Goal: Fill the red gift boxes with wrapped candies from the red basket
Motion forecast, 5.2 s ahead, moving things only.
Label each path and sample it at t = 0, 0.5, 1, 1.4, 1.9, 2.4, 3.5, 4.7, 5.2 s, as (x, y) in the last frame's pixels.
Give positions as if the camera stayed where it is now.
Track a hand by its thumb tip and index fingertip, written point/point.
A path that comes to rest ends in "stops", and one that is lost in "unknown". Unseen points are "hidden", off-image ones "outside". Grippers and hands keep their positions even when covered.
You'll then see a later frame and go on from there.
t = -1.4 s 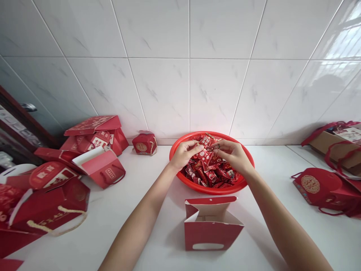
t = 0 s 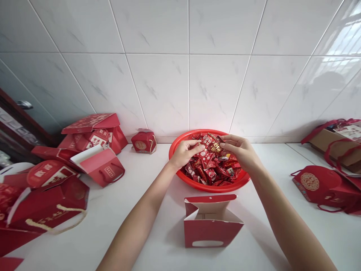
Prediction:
red candy packet with bride and groom picture: hidden hidden hidden hidden hidden (225, 153) (217, 146) (220, 138) (220, 139)
bunch of red patterned wrapped candies: (205, 154) (199, 147) (198, 147) (200, 148) (200, 148) (199, 149) (205, 153) (204, 152) (197, 149)
left hand: (209, 145)/(201, 154) (202, 140)/(199, 145) (202, 140)/(198, 146) (202, 140)/(198, 148) (203, 141)/(198, 149) (205, 142)/(198, 149) (209, 147)/(207, 146) (207, 147)/(203, 150) (201, 141)/(195, 145)
right hand: (218, 144)/(218, 140) (239, 141)/(236, 138) unknown

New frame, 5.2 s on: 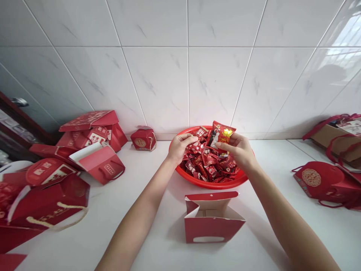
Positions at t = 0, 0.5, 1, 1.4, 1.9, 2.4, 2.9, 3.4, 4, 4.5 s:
red candy packet with bride and groom picture: (221, 135) (224, 137) (222, 134) (217, 134) (210, 129) (207, 126) (208, 127) (207, 126) (237, 131) (224, 137)
bunch of red patterned wrapped candies: (197, 145) (197, 144) (200, 148) (207, 156) (203, 149) (201, 148) (201, 148) (201, 148) (206, 152) (205, 158)
left hand: (201, 138)/(196, 142) (201, 139)/(194, 132) (198, 143)/(204, 142) (212, 150)/(211, 144) (208, 140)/(206, 140) (205, 139)/(203, 137) (206, 139)/(203, 137) (205, 139)/(204, 136) (208, 145)/(208, 142) (209, 150)/(209, 141)
right hand: (214, 143)/(216, 137) (217, 142)/(217, 139) (220, 137)/(217, 135) (220, 136)/(217, 136) (218, 153)/(216, 148) (224, 155)/(226, 158) (225, 150)/(219, 150) (210, 154)/(207, 150) (227, 133)/(229, 133) (216, 141)/(218, 136)

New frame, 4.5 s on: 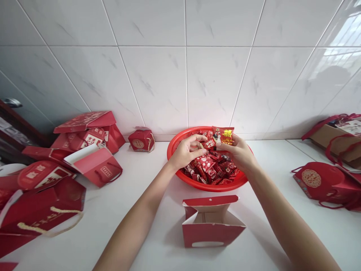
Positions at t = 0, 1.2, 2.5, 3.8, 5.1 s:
red candy packet with bride and groom picture: (223, 138) (228, 137) (225, 138) (209, 148) (198, 146)
bunch of red patterned wrapped candies: (204, 160) (202, 149) (200, 143) (201, 139) (196, 132)
left hand: (208, 151)/(208, 142) (208, 145)/(203, 140) (204, 144)/(199, 135) (202, 140)/(200, 140) (196, 134)/(192, 132)
right hand: (215, 142)/(217, 137) (216, 141)/(222, 136) (213, 143)/(217, 138) (209, 157)/(204, 149) (209, 179)/(200, 179)

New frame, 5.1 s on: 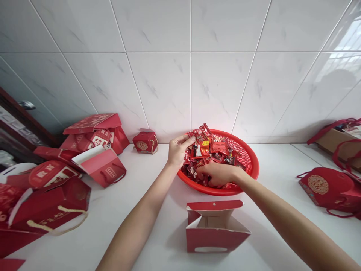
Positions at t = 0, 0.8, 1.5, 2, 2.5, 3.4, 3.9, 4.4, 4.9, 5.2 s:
red candy packet with bride and groom picture: (202, 148) (201, 148) (199, 145) (199, 146) (198, 145) (195, 141) (196, 143) (204, 149) (210, 166) (205, 233)
bunch of red patterned wrapped candies: (200, 135) (199, 134) (195, 132) (195, 132) (193, 131) (187, 128) (190, 129) (200, 134) (204, 138) (214, 184)
small dark red candy packet with white print: hidden hidden hidden hidden hidden (214, 146) (225, 141) (235, 137) (241, 145) (276, 194)
left hand: (200, 137)/(196, 135) (198, 136)/(195, 135) (195, 135)/(191, 135) (196, 135)/(193, 134) (193, 134)/(191, 133) (186, 133)/(183, 133) (189, 133)/(185, 133) (196, 136)/(195, 137) (198, 140)/(195, 141) (197, 179)/(190, 162)
right hand: (212, 181)/(203, 182) (232, 150)/(233, 152) (210, 180)/(210, 179) (208, 177)/(197, 172) (201, 176)/(202, 173) (208, 152)/(211, 153) (217, 142)/(221, 142) (229, 137)/(233, 140) (228, 153)/(228, 153) (255, 189)/(254, 205)

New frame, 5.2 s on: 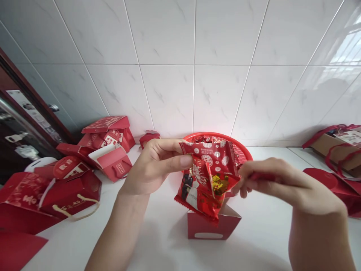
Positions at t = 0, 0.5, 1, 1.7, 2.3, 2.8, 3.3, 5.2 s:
red gift box with oval window: (212, 222) (209, 220) (209, 205) (212, 210) (214, 212) (215, 216) (218, 215) (214, 217)
red candy packet with bride and groom picture: (203, 193) (207, 212) (206, 170) (207, 183) (220, 200) (224, 206) hidden hidden
bunch of red patterned wrapped candies: (210, 164) (217, 180) (208, 152) (214, 162) (233, 188) (234, 195) (217, 200) (219, 215)
small dark red candy packet with white print: (257, 177) (249, 218) (238, 215) (246, 221) (259, 217) (267, 217) (266, 215) (262, 220)
left hand: (198, 159)/(194, 151) (211, 182)/(207, 181) (206, 153)/(202, 152) (208, 160)/(207, 164) (220, 184)/(221, 185) (223, 194)/(220, 196) (202, 192)/(199, 204) (207, 209)/(214, 221)
right hand: (242, 174)/(241, 187) (235, 213)/(228, 233) (242, 208)/(212, 220) (243, 209)/(216, 225) (244, 214)/(239, 239) (254, 215)/(243, 238) (249, 211)/(225, 230) (249, 216)/(227, 236)

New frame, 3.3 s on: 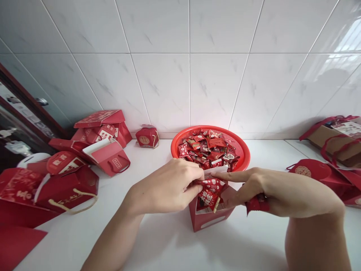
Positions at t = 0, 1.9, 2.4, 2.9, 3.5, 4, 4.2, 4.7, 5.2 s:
red gift box with oval window: (213, 205) (209, 206) (209, 205) (209, 204) (209, 206) (202, 210) (201, 208) (206, 203) (202, 197)
bunch of red patterned wrapped candies: (210, 191) (213, 205) (212, 201) (211, 197) hidden hidden hidden hidden hidden
small dark red candy packet with white print: (258, 204) (254, 209) (258, 165) (236, 166) (207, 206) hidden hidden hidden hidden
left hand: (196, 184)/(193, 195) (201, 199)/(208, 210) unknown
right hand: (242, 201)/(218, 218) (242, 205)/(220, 224) (230, 168)/(216, 169) (223, 154)/(224, 164) (221, 194)/(217, 212) (217, 209)/(210, 221) (214, 214)/(199, 219) (236, 203)/(212, 193) (218, 193)/(220, 185)

